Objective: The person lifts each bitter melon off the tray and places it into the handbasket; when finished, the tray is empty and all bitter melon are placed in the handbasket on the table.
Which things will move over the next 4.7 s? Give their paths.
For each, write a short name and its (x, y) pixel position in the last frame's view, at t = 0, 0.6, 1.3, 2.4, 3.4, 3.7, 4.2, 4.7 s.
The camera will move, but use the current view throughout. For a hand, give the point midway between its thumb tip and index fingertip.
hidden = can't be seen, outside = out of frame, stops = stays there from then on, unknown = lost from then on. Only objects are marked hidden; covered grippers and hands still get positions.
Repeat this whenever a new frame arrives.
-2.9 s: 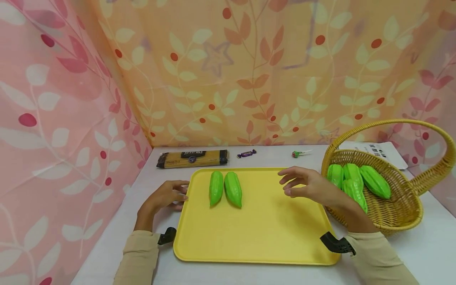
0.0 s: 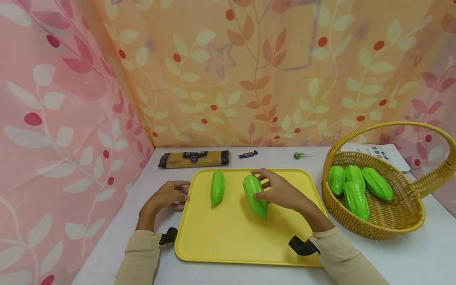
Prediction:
green bitter melon: (255, 196) (284, 195) (332, 183) (380, 190) (376, 201) stops
right hand: (250, 185) (280, 184) (331, 170) (381, 176) (376, 186) (380, 185) (383, 178) (357, 170)

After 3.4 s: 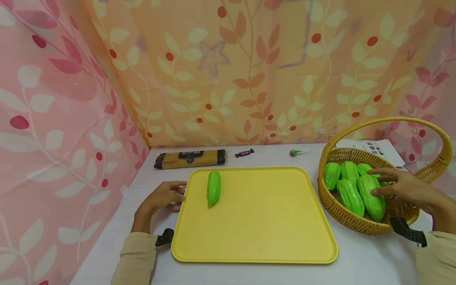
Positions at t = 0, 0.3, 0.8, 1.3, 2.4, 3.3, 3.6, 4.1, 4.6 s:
right hand: (372, 182) (375, 181) (378, 175) (352, 167) (262, 194) (220, 183) (214, 177) (210, 176) (217, 178)

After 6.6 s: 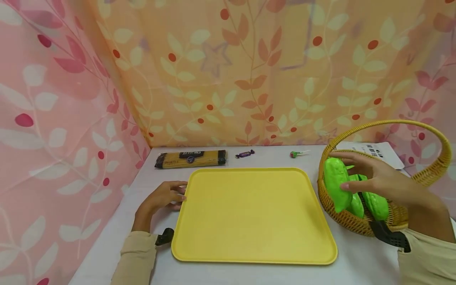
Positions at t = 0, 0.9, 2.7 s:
green bitter melon: (338, 184) (391, 187) hidden
right hand: (335, 169) (394, 175) unknown

